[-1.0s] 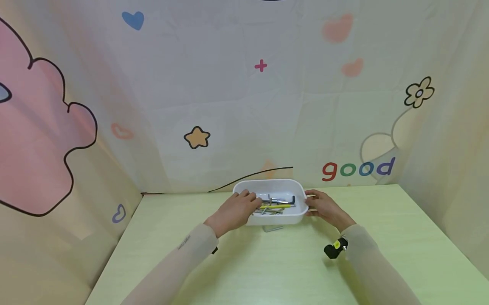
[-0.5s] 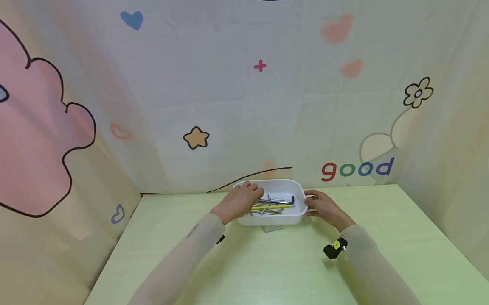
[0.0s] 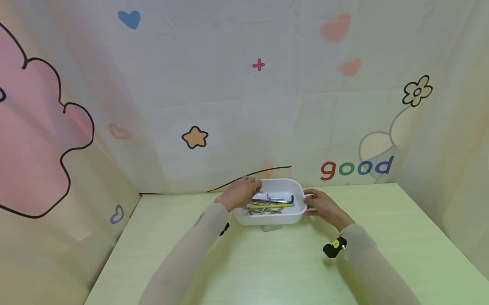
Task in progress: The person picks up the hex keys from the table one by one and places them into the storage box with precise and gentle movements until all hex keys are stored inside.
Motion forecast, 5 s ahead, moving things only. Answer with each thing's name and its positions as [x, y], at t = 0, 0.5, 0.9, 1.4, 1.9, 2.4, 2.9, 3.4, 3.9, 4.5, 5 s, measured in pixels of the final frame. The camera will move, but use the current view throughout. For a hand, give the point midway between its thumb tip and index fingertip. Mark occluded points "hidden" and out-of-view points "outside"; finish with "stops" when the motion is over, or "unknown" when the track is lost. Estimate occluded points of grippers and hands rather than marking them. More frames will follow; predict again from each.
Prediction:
small silver hex key: [271, 229] [271, 229] [271, 229] [271, 229] [271, 229] [271, 229] [271, 229] [276, 228] [274, 236] [272, 245] [271, 247]
left hand: [259, 190] [262, 188] [264, 189] [263, 190] [264, 198] [266, 208] [274, 227] [274, 233] [274, 233] [269, 235] [269, 236]

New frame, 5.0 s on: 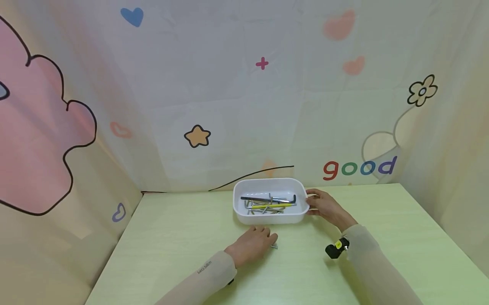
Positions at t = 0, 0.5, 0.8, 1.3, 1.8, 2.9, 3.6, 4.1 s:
small silver hex key: [274, 247] [272, 238] [272, 229] hidden hidden [262, 187] hidden hidden
left hand: [271, 236] [268, 230] [266, 222] [263, 207] [259, 196] [262, 187] stops

